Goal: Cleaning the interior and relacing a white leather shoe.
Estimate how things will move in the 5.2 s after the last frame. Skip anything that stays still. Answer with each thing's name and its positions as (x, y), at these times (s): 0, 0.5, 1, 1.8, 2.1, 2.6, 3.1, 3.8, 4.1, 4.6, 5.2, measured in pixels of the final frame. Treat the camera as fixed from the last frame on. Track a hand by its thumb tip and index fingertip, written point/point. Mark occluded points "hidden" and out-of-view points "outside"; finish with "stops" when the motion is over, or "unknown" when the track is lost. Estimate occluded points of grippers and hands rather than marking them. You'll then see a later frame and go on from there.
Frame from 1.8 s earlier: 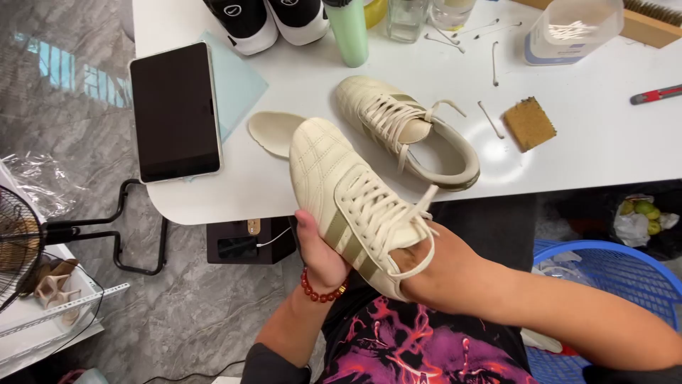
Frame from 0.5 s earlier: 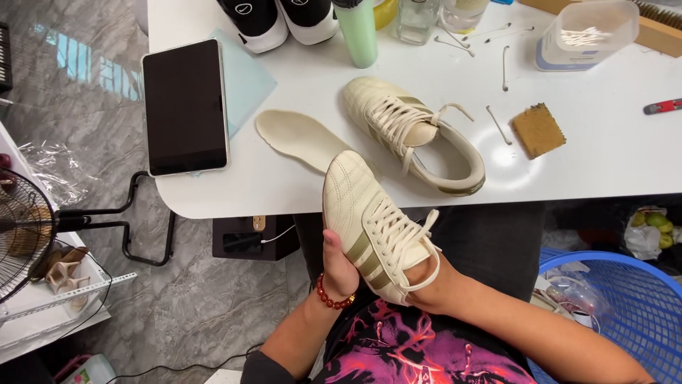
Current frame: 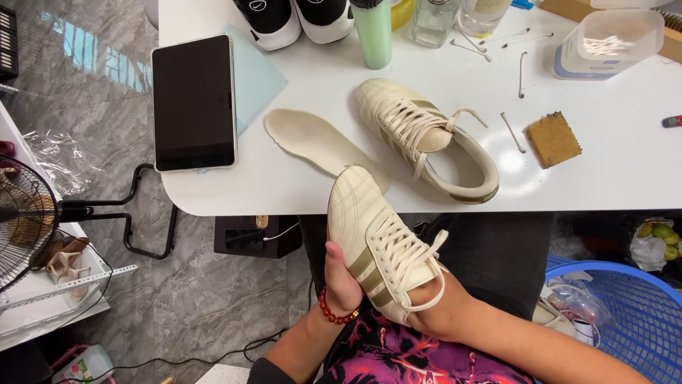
cream leather sneaker with olive stripes: (380, 243) (386, 248) (379, 250) (412, 246) (414, 244) (391, 225) (383, 227) (383, 229) (381, 233) (368, 209) (365, 208)
cream insole with gold logo: hidden hidden hidden hidden hidden hidden (391, 280) (400, 294) (389, 289) (379, 250) (379, 240)
left hand: (326, 244)/(375, 214) (338, 236)/(366, 203) (329, 240)/(372, 220) (371, 198)/(414, 189) (378, 196)/(411, 183) (336, 181)/(390, 174) (327, 178)/(384, 172) (323, 185)/(379, 178) (333, 181)/(385, 176) (309, 176)/(298, 147) (308, 202)/(314, 194)
right hand: (392, 305)/(375, 279) (409, 305)/(381, 283) (386, 301)/(369, 270) (418, 299)/(394, 268) (414, 305)/(391, 281) (406, 304)/(399, 273) (411, 243)/(404, 223) (431, 253)/(432, 251) (391, 230)/(392, 221) (373, 194)/(381, 184) (375, 197)/(379, 194)

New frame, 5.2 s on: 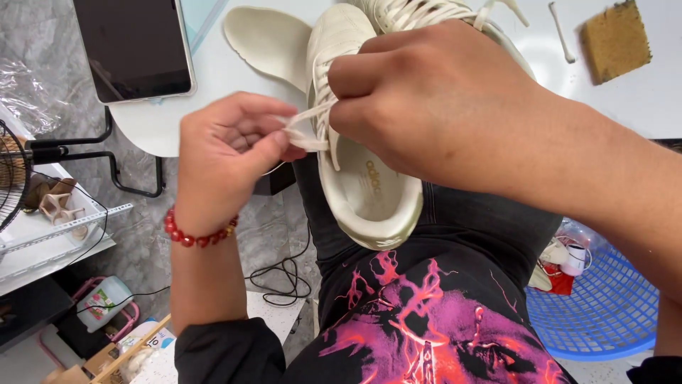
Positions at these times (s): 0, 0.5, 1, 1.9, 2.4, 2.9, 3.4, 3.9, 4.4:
cream leather sneaker with olive stripes: (357, 144) (378, 98) (380, 101) (395, 239) (402, 251) (392, 240) (397, 256) (393, 258) (373, 240)
left hand: (282, 136)/(289, 125) (354, 128)/(354, 113) (390, 161)/(387, 148) (358, 264)/(345, 157) (369, 283)/(349, 181) (358, 262)/(345, 167) (371, 327)/(332, 216) (366, 317)/(324, 220) (342, 271)/(319, 174)
right hand: (371, 129)/(375, 125) (410, 163)/(401, 136) (400, 175)/(400, 159) (404, 274)/(401, 251) (395, 277)/(402, 257) (400, 269)/(389, 248) (411, 271)/(417, 239) (423, 262)/(425, 245) (423, 262)/(427, 242)

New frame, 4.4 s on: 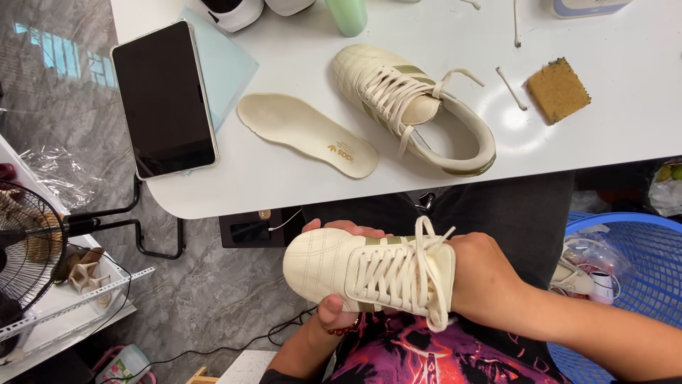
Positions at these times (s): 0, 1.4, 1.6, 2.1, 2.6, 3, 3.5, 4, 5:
cream leather sneaker with olive stripes: (370, 272) (335, 235) (331, 236) (327, 248) (333, 248) (335, 248) (348, 255) (362, 258) (355, 237)
cream insole with gold logo: hidden (496, 229) (513, 250) (498, 274) (416, 270) (416, 270) hidden hidden hidden
left hand: (340, 299)/(318, 218) (275, 221)/(297, 175) (269, 229)/(293, 175) (263, 258)/(275, 186) (264, 257)/(278, 191) (248, 275)/(283, 190) (268, 280)/(301, 193) (287, 288)/(313, 193) (266, 218)/(325, 166)
right hand: (419, 290)/(421, 272) (442, 264)/(442, 247) (431, 289)/(444, 266) (431, 307)/(441, 288) (439, 308)/(449, 294) (435, 311)/(432, 279) (412, 301)/(403, 279) (412, 300)/(401, 281) (423, 312)/(397, 299)

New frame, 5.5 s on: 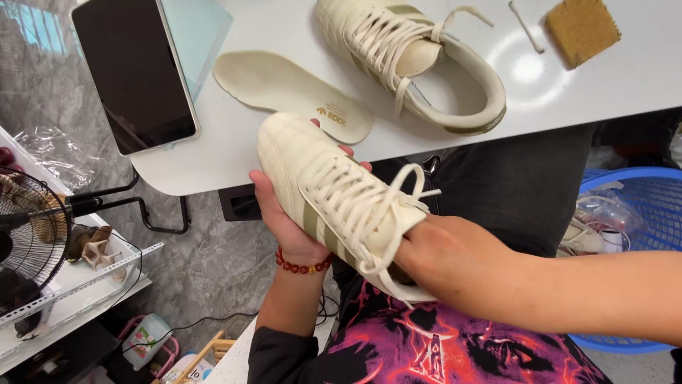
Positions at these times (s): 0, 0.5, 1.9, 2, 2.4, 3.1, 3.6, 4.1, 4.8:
cream leather sneaker with olive stripes: (341, 199) (328, 201) (383, 232) (390, 228) (395, 227) (397, 226) (376, 217) (347, 201) (337, 175)
left hand: (242, 177)/(311, 125) (239, 164)/(313, 121) (317, 197)/(353, 168) (325, 219)/(374, 192) (353, 223)/(387, 193) (360, 216)/(388, 191) (332, 209)/(379, 185) (283, 179)/(363, 156) (282, 188)/(337, 136)
right hand: (403, 271)/(382, 243) (402, 277)/(377, 236) (423, 273)/(392, 253) (416, 274)/(386, 254) (413, 286)/(385, 262) (419, 300)/(385, 287) (431, 295)/(427, 281) (420, 312)/(414, 287) (388, 249)/(373, 216)

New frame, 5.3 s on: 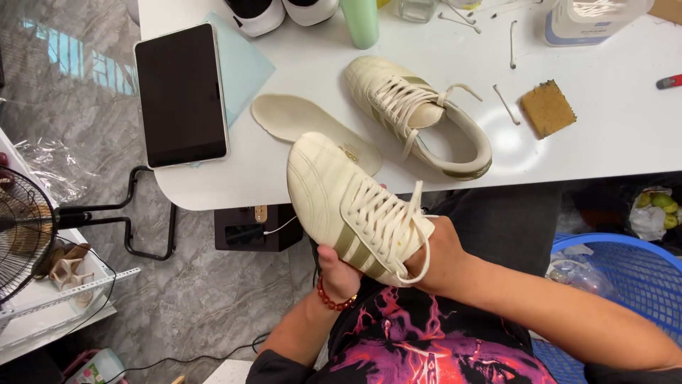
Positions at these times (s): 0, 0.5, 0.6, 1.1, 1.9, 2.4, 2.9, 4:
cream leather sneaker with olive stripes: (357, 211) (377, 223) (378, 228) (375, 235) (378, 243) (367, 248) (343, 194) (382, 218)
left hand: (320, 256)/(364, 200) (345, 262)/(381, 214) (345, 262)/(379, 214) (346, 271)/(373, 219) (337, 304)/(326, 200) (338, 291)/(374, 227) (302, 227)/(326, 185) (340, 246)/(357, 207)
right hand: (380, 263)/(375, 238) (382, 268)/(382, 247) (384, 273)/(384, 251) (375, 275)/(377, 249) (390, 262)/(393, 233) (385, 268)/(394, 250) (386, 247)/(382, 234) (384, 246)/(383, 219)

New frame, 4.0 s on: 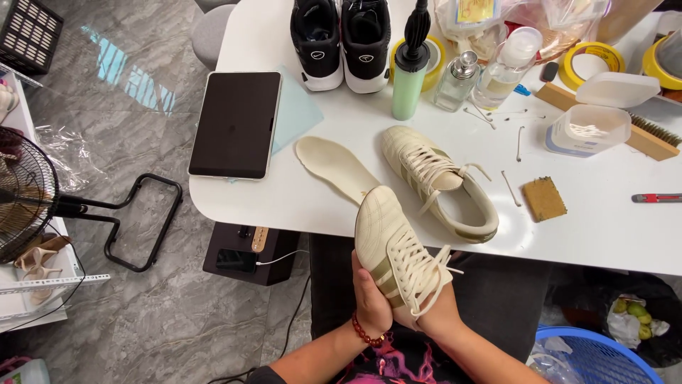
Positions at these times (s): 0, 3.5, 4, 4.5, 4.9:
cream leather sneaker with olive stripes: (399, 254) (403, 305) (386, 259) (375, 217) (385, 214)
cream insole with gold logo: hidden hidden (411, 299) (377, 239) (386, 255)
left hand: (360, 271)/(377, 240) (373, 265)/(378, 219) (343, 185)/(371, 170) (355, 219)/(354, 194) (351, 222)/(345, 202)
right hand: (395, 282)/(398, 256) outside/(404, 368) (418, 253)/(419, 244) (387, 211)/(389, 196) (414, 206)/(374, 204)

